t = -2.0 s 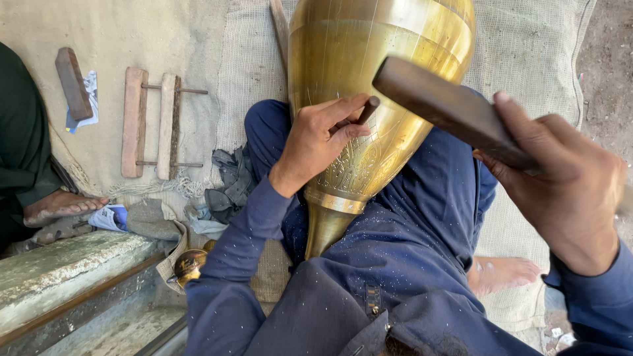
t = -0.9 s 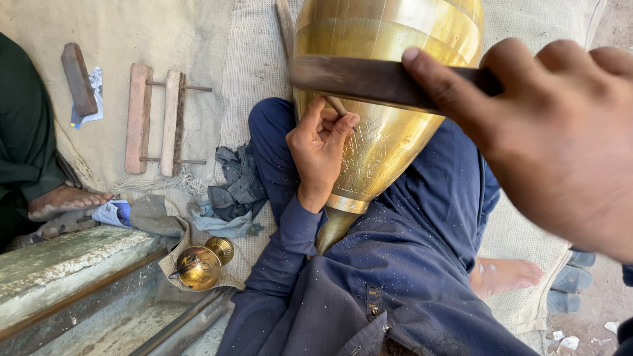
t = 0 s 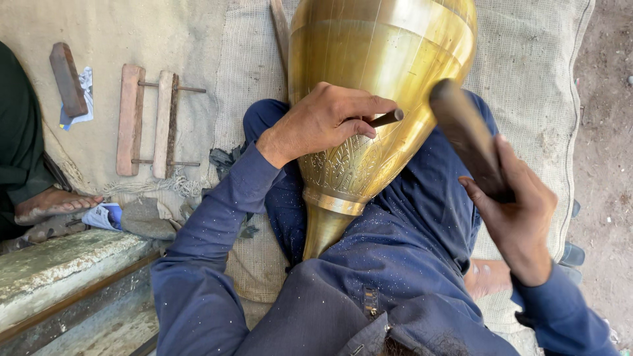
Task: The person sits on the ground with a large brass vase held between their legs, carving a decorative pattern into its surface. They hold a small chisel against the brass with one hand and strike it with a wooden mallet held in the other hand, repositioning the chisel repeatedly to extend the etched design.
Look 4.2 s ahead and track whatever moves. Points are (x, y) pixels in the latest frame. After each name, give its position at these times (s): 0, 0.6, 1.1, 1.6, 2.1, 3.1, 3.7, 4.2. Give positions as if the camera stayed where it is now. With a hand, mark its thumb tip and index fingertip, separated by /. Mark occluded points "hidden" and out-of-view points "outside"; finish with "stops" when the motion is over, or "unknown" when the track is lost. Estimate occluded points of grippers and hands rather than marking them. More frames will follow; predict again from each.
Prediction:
small metal chisel: (383, 120) (360, 106) (337, 134) (356, 131) (375, 128) (377, 130) (330, 126) hidden
flat dark wooden mallet: (475, 146) (461, 116) (464, 115) (412, 134) (473, 140) (482, 142) (466, 119) (416, 127)
left hand: (377, 136)/(398, 106) (363, 124)/(364, 85) (355, 139)/(336, 119) (352, 141)/(339, 131) (377, 146)/(378, 116) (379, 145)/(386, 112) (347, 132)/(321, 107) (349, 135)/(328, 118)
right hand: (466, 185)/(507, 138) (493, 158)/(488, 104) (460, 137)/(448, 84) (471, 159)/(412, 120) (485, 188)/(493, 125) (490, 185)/(520, 126) (480, 141)/(463, 90) (460, 140)/(398, 107)

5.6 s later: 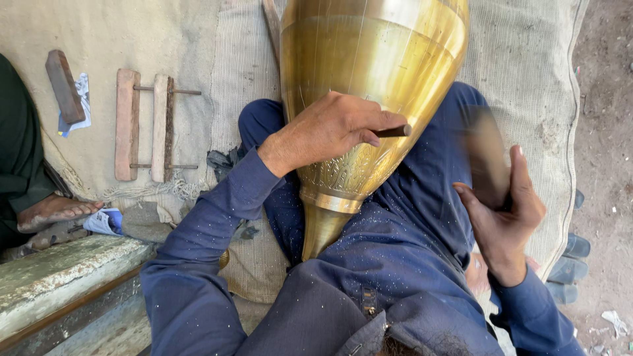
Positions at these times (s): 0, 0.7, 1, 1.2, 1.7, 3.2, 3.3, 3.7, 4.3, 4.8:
small metal chisel: (390, 132) (368, 113) (344, 114) (324, 114) (329, 120) (386, 121) (382, 113) (357, 103) (324, 109) (333, 103)
flat dark wooden mallet: (489, 166) (497, 95) (452, 127) (460, 100) (423, 104) (489, 154) (517, 128) (465, 106) (448, 77) (431, 79)
left hand: (383, 146)/(410, 119) (369, 130)/(371, 94) (360, 131)/(347, 104) (341, 121)/(313, 95) (345, 120)/(315, 99) (378, 136)/(404, 106) (374, 130)/(393, 94) (363, 123)/(358, 83) (342, 115)/(316, 94) (349, 111)/(332, 92)
right hand: (458, 190)/(516, 150) (475, 148)/(502, 86) (477, 164)/(467, 105) (474, 134)/(463, 74) (446, 122)/(388, 73) (464, 177)/(506, 141) (476, 173)/(512, 131) (484, 144)/(483, 85) (454, 97)/(419, 43) (457, 102)/(410, 51)

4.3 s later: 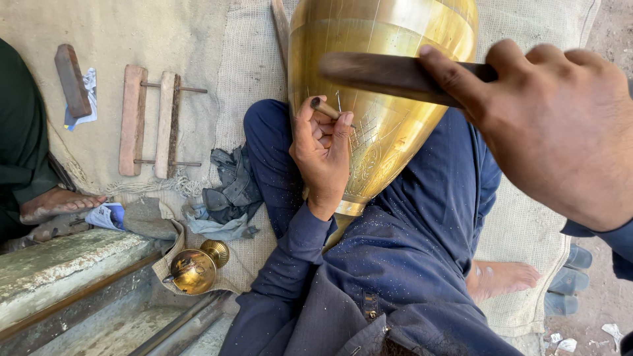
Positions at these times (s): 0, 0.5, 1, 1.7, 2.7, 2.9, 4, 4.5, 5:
small metal chisel: (329, 111) (339, 105) (377, 103) (392, 123) (344, 98) (344, 124) (381, 125) (400, 138) (386, 125)
flat dark wooden mallet: (455, 83) (438, 85) (487, 110) (528, 162) (460, 100) (466, 110) (480, 155) (491, 182) (487, 153)
left hand: (347, 117)/(323, 96) (354, 114)/(337, 94) (377, 123)/(383, 83) (381, 133)/(409, 108) (356, 113)/(341, 81) (360, 132)/(341, 110) (383, 139)/(390, 103) (389, 145)/(417, 124) (382, 140)/(395, 104)
right hand: (460, 103)/(427, 48) (463, 108)/(419, 56) (487, 170)/(520, 98) (472, 180)/(505, 165) (475, 139)/(466, 76) (475, 140)/(459, 87) (490, 201)/(501, 143) (462, 205)/(513, 168) (486, 184)/(511, 132)

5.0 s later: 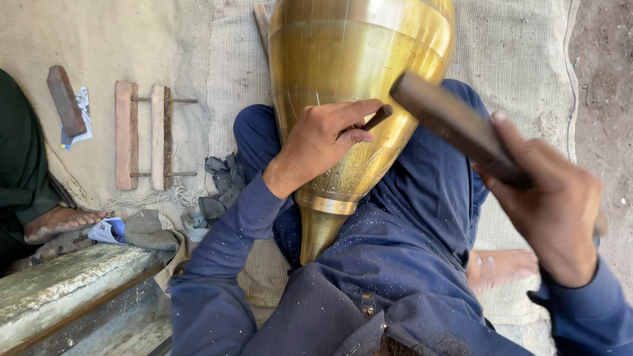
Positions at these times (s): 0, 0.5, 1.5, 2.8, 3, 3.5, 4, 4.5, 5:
small metal chisel: (374, 121) (329, 119) (343, 119) (376, 113) (366, 106) (323, 111) (336, 106) (349, 100) (383, 112)
flat dark wooden mallet: (478, 141) (453, 105) (445, 111) (511, 124) (495, 93) (459, 110) (410, 110) (443, 88) (465, 140)
left hand: (372, 136)/(381, 99) (343, 123)/(323, 100) (357, 121)/(340, 116) (374, 129)/(387, 93) (368, 125)/(372, 87) (340, 115)/(316, 94) (341, 120)/(310, 99) (360, 115)/(345, 77) (379, 128)/(400, 92)
right hand: (480, 173)/(500, 119) (479, 137)/(466, 78) (467, 143)/(448, 85) (466, 167)/(509, 120) (481, 146)/(528, 78) (469, 142)/(455, 83) (453, 130)/(389, 85) (476, 136)/(471, 67) (460, 185)/(493, 132)

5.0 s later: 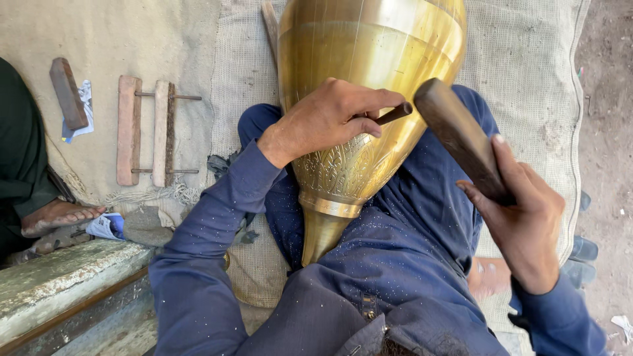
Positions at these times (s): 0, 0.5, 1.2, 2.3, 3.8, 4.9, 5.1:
small metal chisel: (390, 116) (394, 121) (339, 97) (346, 94) (366, 91) (338, 91) (350, 87)
flat dark wooden mallet: (470, 146) (472, 147) (462, 105) (440, 75) (471, 90) (435, 69) (443, 72)
left hand: (385, 132)/(408, 96) (386, 135)/(413, 106) (353, 108)/(336, 78) (360, 109)/(339, 73) (370, 112)/(370, 70) (355, 102)/(329, 73) (363, 99)/(340, 60)
right hand: (464, 191)/(498, 140) (469, 184)/(500, 143) (483, 138)/(479, 77) (474, 116)/(460, 48) (490, 143)/(505, 80) (470, 93)/(438, 27) (481, 107)/(460, 38)

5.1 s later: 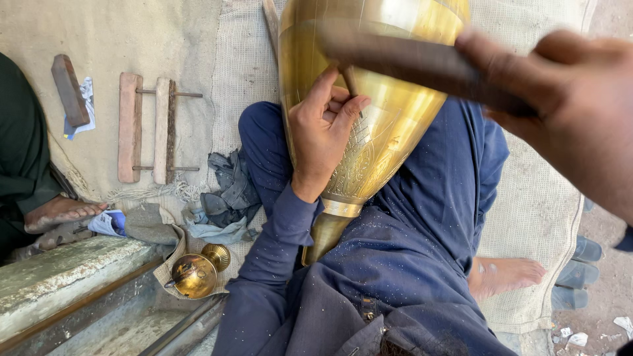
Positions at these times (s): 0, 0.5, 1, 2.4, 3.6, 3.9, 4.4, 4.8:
small metal chisel: (351, 86) (377, 96) (400, 100) (341, 130) (397, 128) (400, 135) (383, 115) (334, 109)
flat dark wooden mallet: (445, 72) (487, 110) (487, 136) (441, 111) (491, 158) (499, 178) (487, 132) (468, 117)
left hand: (364, 98)/(341, 58) (385, 109)/(391, 57) (388, 118)/(415, 82) (356, 136)/(334, 113) (388, 145)/(413, 109) (387, 146)/(419, 119) (381, 134)/(389, 96) (349, 117)/(330, 93)
right hand: (483, 107)/(463, 38) (504, 161)/(523, 89) (465, 177)/(513, 134) (469, 149)/(453, 83) (473, 202)/(502, 151) (459, 201)/(512, 169) (496, 180)/(517, 129) (490, 157)/(493, 96)

